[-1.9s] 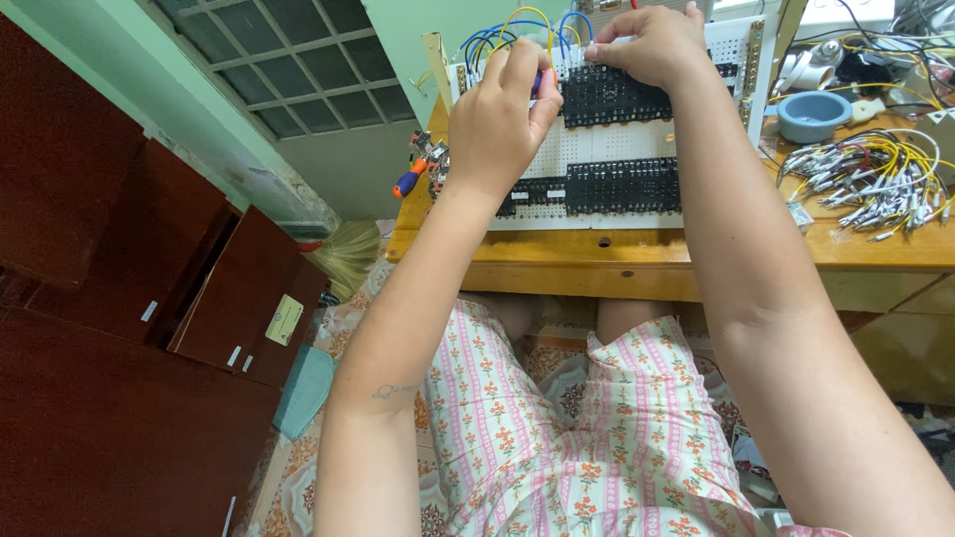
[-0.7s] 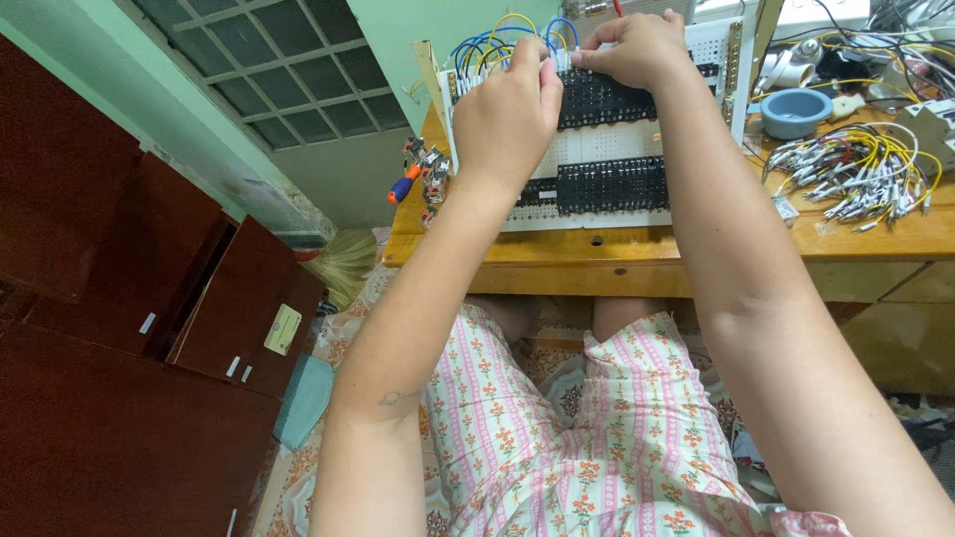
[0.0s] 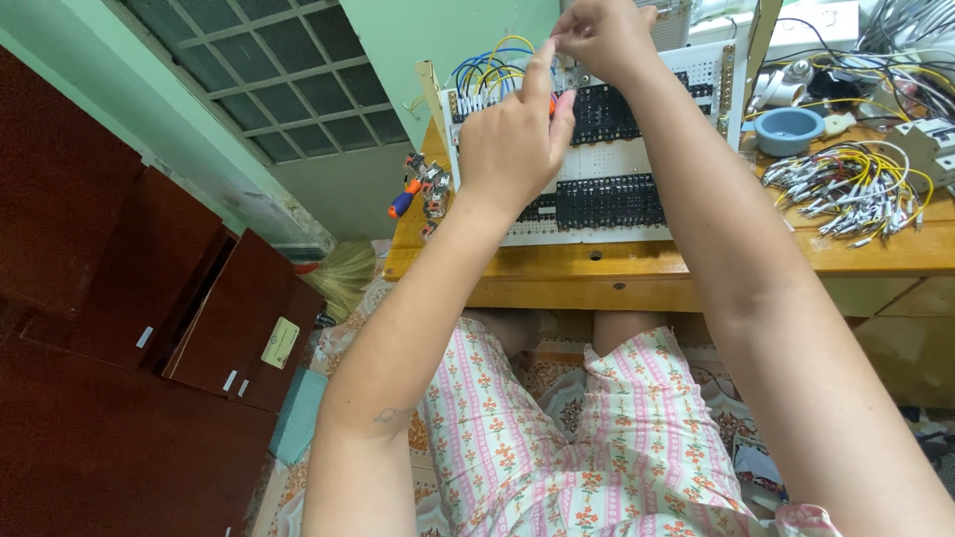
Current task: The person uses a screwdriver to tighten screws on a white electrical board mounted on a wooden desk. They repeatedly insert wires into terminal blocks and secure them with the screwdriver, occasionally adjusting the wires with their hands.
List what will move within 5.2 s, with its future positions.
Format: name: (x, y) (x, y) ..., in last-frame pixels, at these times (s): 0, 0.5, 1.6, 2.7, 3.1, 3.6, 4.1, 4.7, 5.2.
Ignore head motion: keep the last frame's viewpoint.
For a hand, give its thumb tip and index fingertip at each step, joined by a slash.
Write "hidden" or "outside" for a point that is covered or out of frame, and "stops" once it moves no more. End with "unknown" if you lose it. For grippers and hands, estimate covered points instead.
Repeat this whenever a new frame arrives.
orange and blue screwdriver: (552, 106) (549, 101) (554, 91) (420, 343) (445, 349) (462, 350) (467, 352) stops
short blue jumper wire: (551, 39) (539, 37) (554, 29) (865, 141) (858, 152) (848, 167) stops
left hand: (570, 97)/(546, 42) (555, 105)/(553, 59) (573, 84)/(558, 72) (392, 352)/(397, 349) (442, 371)/(437, 355) (452, 371)/(453, 355) stops
right hand: (558, 35)/(556, 43) (544, 31)/(547, 35) (556, 64)/(567, 26) (870, 170)/(894, 155) (816, 136)/(829, 121) (575, 65)/(574, 54) (571, 72)/(573, 75) (556, 82)/(564, 76) (558, 81)/(565, 81)

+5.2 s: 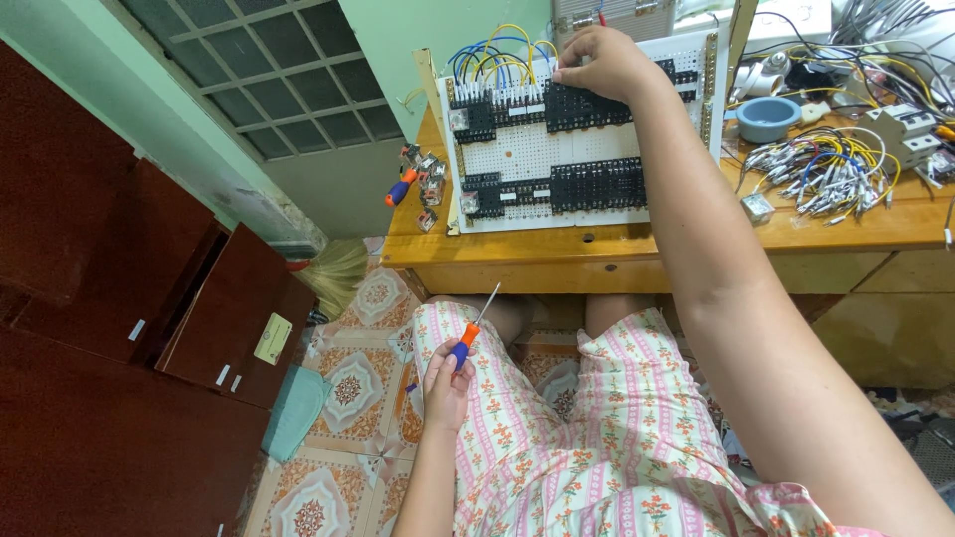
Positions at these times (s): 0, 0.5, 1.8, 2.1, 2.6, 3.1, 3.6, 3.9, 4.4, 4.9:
orange and blue screwdriver: (469, 337) (469, 337) (471, 339) (472, 338) (460, 268) (526, 103) (563, 71) (549, 74) (525, 79) (500, 84)
left hand: (454, 355)/(456, 342) (454, 355)/(456, 342) (455, 357)/(459, 344) (454, 357)/(458, 344) (448, 287)/(448, 273) (533, 110)/(522, 101) (564, 70)/(561, 34) (578, 56)/(564, 24) (566, 73)/(563, 23) (506, 78)/(499, 78)
right hand: (552, 74)/(559, 74) (557, 78)/(560, 78) (564, 78)/(559, 79) (564, 79)/(560, 81) (557, 64)/(563, 66) (552, 69)/(559, 73) (562, 68)/(562, 78) (574, 62)/(569, 67) (569, 64)/(575, 70) (572, 37)/(561, 43)

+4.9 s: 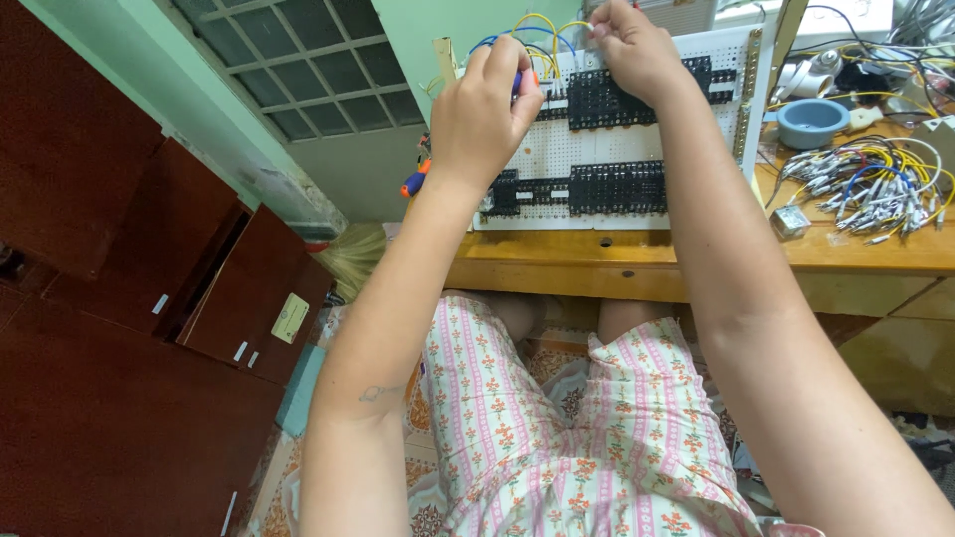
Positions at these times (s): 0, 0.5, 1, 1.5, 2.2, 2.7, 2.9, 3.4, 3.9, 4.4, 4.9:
orange and blue screwdriver: (519, 82) hidden hidden hidden hidden (476, 237) (462, 287) (457, 340) (470, 267) (544, 81) hidden
short yellow jumper wire: (575, 24) (576, 23) (570, 22) (556, 33) (557, 28) (794, 73) (867, 87) hidden hidden hidden hidden
left hand: (526, 76)/(518, 75) (545, 98)/(536, 89) (582, 86)/(561, 59) (569, 96)/(569, 58) (572, 88)/(558, 36) (446, 239)/(443, 221) (426, 292)/(431, 284) (429, 346)/(442, 348) (448, 266)/(446, 264) (538, 84)/(533, 64) (586, 70)/(588, 48)
right hand: (603, 29)/(591, 35) (610, 21)/(601, 26) (600, 24)/(596, 33) (554, 28)/(576, 17) (566, 28)/(556, 27) (868, 25)/(872, 25) (901, 93)/(894, 85) (895, 126)/(889, 97) (729, 44)/(731, 23) (570, 64)/(584, 67) (601, 57)/(595, 68)

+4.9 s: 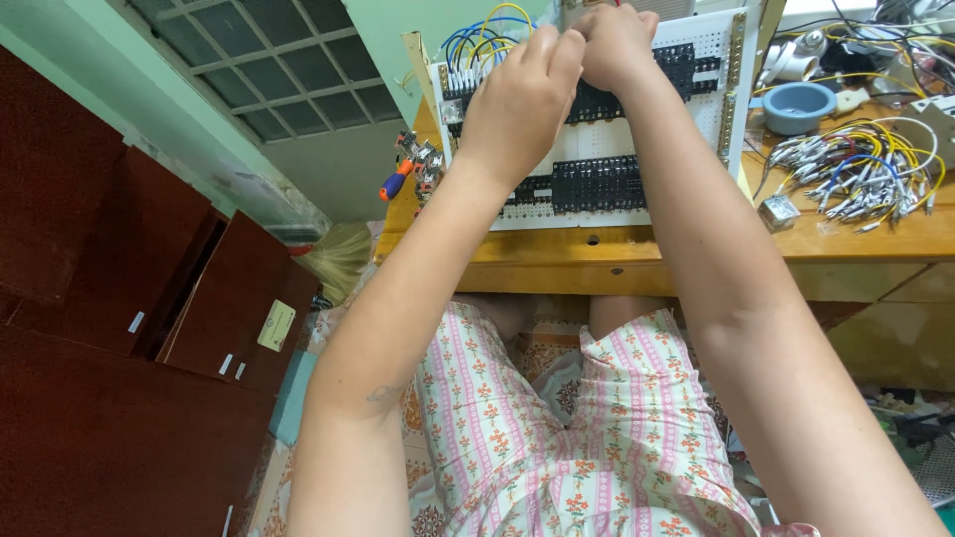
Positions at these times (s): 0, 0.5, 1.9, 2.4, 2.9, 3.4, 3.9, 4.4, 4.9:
orange and blue screwdriver: hidden hidden (432, 90) (403, 101) (410, 101) (416, 100) (424, 97) (410, 97) (432, 89)
long blue jumper wire: (515, 19) (520, 16) (463, 24) hidden hidden hidden hidden hidden hidden
left hand: (567, 70)/(567, 48) (580, 50)/(564, 1) (433, 99)/(429, 87) (404, 110)/(399, 97) (404, 109)/(397, 96) (409, 109)/(403, 95) (418, 115)/(416, 97) (404, 118)/(401, 98) (436, 130)/(434, 97)
right hand: (582, 50)/(576, 63) (592, 46)/(578, 54) (487, 9)/outside unknown

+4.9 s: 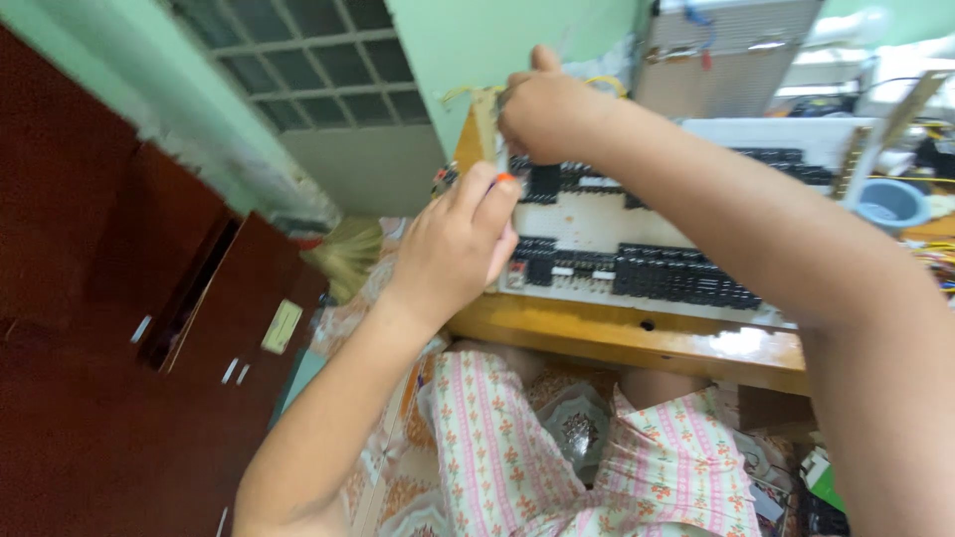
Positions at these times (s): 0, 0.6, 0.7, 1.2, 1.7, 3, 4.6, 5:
orange and blue screwdriver: (504, 182) (499, 187) (495, 188) (486, 188) (484, 179) (506, 180) (482, 394) (499, 414)
long blue jumper wire: hidden hidden hidden hidden (517, 112) (568, 90) hidden (907, 239)
left hand: (501, 221)/(508, 194) (499, 202)/(487, 177) (501, 202)/(482, 171) (485, 203)/(476, 187) (483, 193)/(477, 182) (514, 185)/(489, 141) (454, 402)/(457, 388) (475, 420)/(478, 406)
right hand: (530, 144)/(533, 150) (530, 142)/(525, 155) (528, 143)/(526, 155) (533, 109)/(524, 125) (509, 131)/(529, 126) (509, 136)/(513, 138) outside (889, 232)/(883, 230)

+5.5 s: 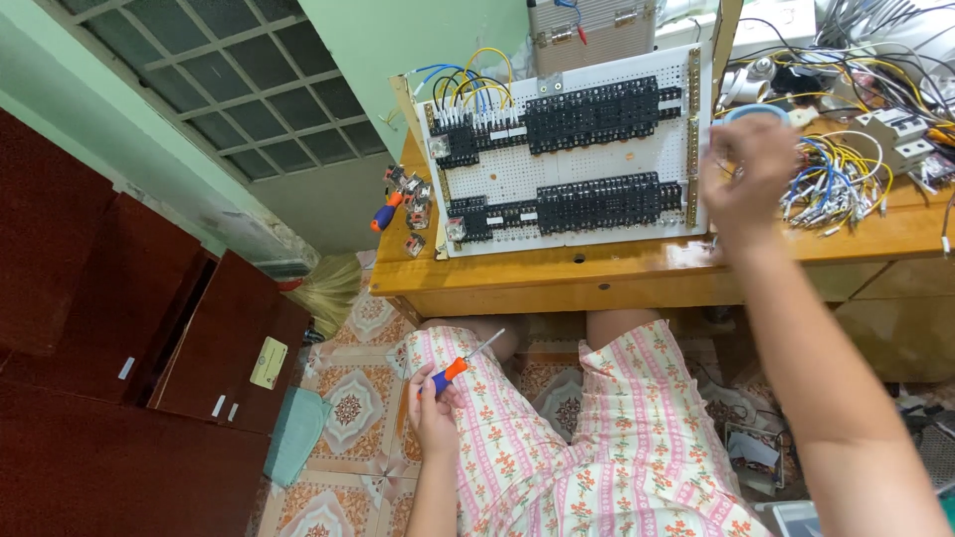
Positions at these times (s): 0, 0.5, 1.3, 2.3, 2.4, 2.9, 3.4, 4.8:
left hand: (427, 380)/(433, 367) (445, 391)/(447, 369) stops
right hand: (712, 141)/(708, 137) (549, 235)/(565, 192) (558, 234)/(564, 193) (553, 240)/(553, 184) stops

